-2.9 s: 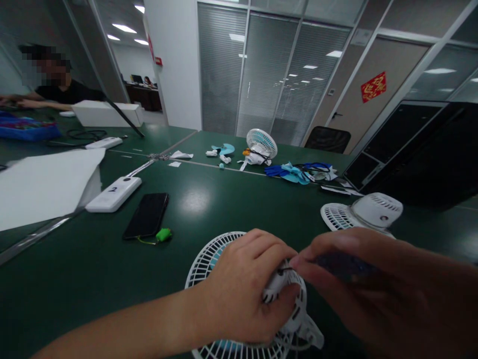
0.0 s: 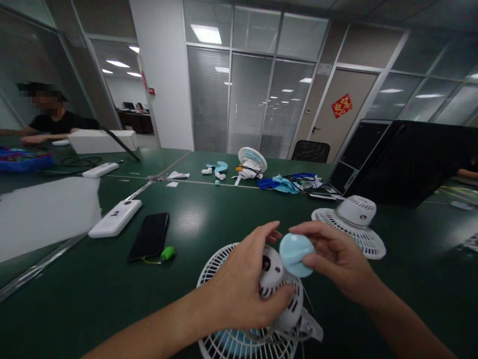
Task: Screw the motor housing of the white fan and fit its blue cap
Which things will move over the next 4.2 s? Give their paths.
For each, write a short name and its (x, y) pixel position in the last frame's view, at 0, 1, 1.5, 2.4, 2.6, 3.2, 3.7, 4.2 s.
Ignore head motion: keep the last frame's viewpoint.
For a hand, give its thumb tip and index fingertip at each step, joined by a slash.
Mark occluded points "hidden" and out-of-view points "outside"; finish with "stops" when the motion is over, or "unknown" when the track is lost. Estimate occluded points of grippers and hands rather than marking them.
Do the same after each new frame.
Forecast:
white fan with blue blades: (254, 303) (260, 298) (260, 299) (254, 302) (255, 307) (256, 314) (254, 314) (252, 315)
round light blue cap: (297, 255) (267, 258) (268, 258) (265, 261) (267, 260) (264, 264) (269, 268) (262, 273)
left hand: (285, 288)/(279, 224) (283, 307)/(268, 213) (282, 309)/(262, 206) (283, 309)/(262, 210) (285, 307)/(263, 210) outside (213, 278)/(219, 280) (234, 273)/(246, 273)
right hand: (299, 256)/(288, 234) (273, 266)/(254, 250) (265, 270)/(262, 258) outside/(305, 354) unknown

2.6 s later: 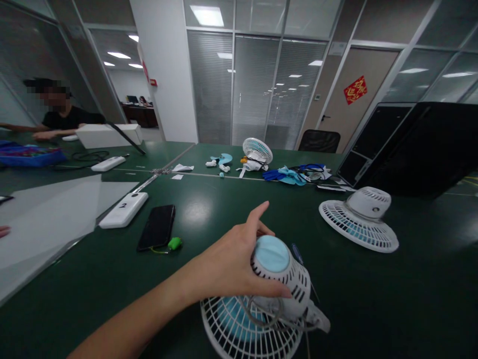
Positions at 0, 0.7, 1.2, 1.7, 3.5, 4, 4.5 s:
white fan with blue blades: (259, 298) (261, 304) (259, 305) (257, 304) (426, 295) (439, 305) (455, 316)
round light blue cap: (272, 253) (267, 255) (270, 257) (261, 261) (464, 271) hidden hidden
left hand: (290, 300)/(268, 202) outside (218, 268)/(224, 270) (239, 264)/(251, 264) (413, 328)/(401, 287) (310, 307)/(315, 289) (305, 308)/(311, 289)

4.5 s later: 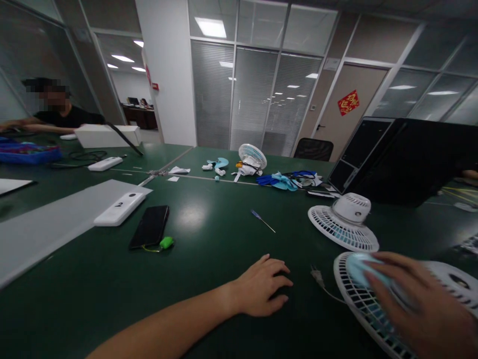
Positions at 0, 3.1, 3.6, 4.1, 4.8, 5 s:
white fan with blue blades: (415, 309) hidden (412, 262) (353, 272) (241, 291) (241, 292)
left hand: (287, 305)/(294, 288) (205, 245)/(209, 236) (205, 245)/(209, 236) (205, 245)/(208, 235) (201, 242)/(215, 231) (210, 261)/(223, 242)

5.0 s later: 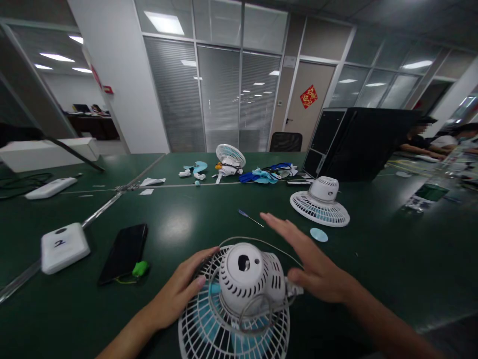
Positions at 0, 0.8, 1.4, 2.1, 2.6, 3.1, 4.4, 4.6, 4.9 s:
round light blue cap: (318, 235) (296, 239) (280, 244) stops
small metal screw: (296, 251) (296, 251) (296, 251) (296, 251) (296, 251) (296, 251) (296, 251) (295, 250) (298, 242)
left hand: (202, 274)/(213, 249) (211, 279)/(220, 252) (212, 280)/(220, 251) (212, 280)/(220, 252) (213, 284)/(221, 252) (214, 284)/(222, 252) (207, 263)/(204, 263) (210, 261)/(218, 257) (212, 270)/(224, 270)
right hand: (283, 272)/(266, 220) (295, 242)/(287, 232) (327, 302)/(319, 281) unknown

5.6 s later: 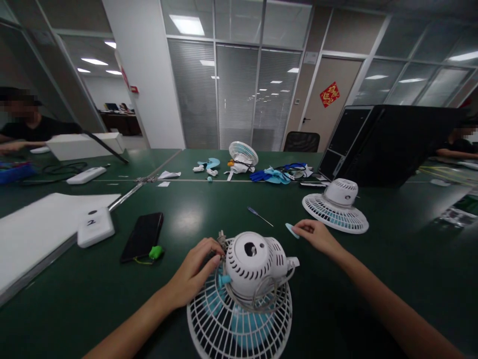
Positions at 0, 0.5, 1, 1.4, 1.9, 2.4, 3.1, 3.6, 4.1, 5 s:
white fan with blue blades: (243, 292) (246, 287) (246, 287) (246, 287) (246, 287) (247, 287) (247, 288) (246, 288) (247, 288) (248, 281)
round light blue cap: (292, 230) (230, 230) (210, 226) (212, 232) stops
screwdriver with translucent blue handle: (259, 215) (259, 215) (259, 215) (259, 215) (259, 215) (259, 215) (259, 215) (259, 215) (256, 214) (301, 183)
small metal screw: hidden hidden hidden hidden (257, 233) (257, 238) (258, 245) (261, 245) (262, 248) (264, 251)
left hand: (221, 255)/(223, 260) (236, 225)/(239, 224) (213, 222)/(212, 220) (207, 218)/(206, 215) (225, 274)/(232, 225) (244, 281)/(242, 233) (244, 282)/(242, 233) (243, 280)/(243, 234) (241, 281)/(240, 235) (266, 286)/(268, 240)
right hand: (288, 227)/(293, 232) (229, 234)/(231, 229) (256, 208)/(248, 204) (253, 215)/(247, 209) (257, 235)/(255, 233) (260, 240)/(259, 244) (259, 248)/(259, 253) (263, 242)/(258, 245) (253, 214)/(254, 210) (310, 171)/(340, 135)

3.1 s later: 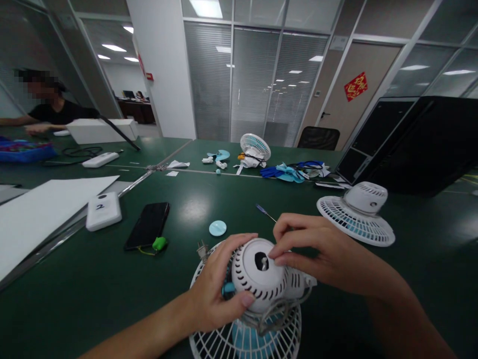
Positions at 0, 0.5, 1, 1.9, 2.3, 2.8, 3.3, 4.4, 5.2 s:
white fan with blue blades: (252, 297) (251, 297) (252, 296) (254, 289) (262, 286) (258, 285) (259, 287) (257, 290) (255, 291)
screwdriver with translucent blue handle: (267, 213) (267, 213) (266, 214) (337, 187) (330, 191) (319, 215) (310, 231) (307, 232) (304, 223)
small metal screw: (273, 258) (275, 259) (275, 261) (278, 262) (282, 264) (282, 261) (282, 263) (292, 277) (291, 271)
left hand: (251, 298)/(252, 238) (251, 296)/(253, 239) (248, 296)/(250, 240) (280, 311)/(282, 250) (289, 314)/(283, 242) (287, 309)/(278, 245) stops
right hand: (272, 260)/(272, 265) (279, 255)/(271, 257) (263, 214)/(263, 210) (360, 173)/(407, 125) (338, 180)/(355, 141) (343, 197)/(338, 159) (315, 222)/(323, 180) (308, 221)/(318, 184) (304, 211)/(308, 176)

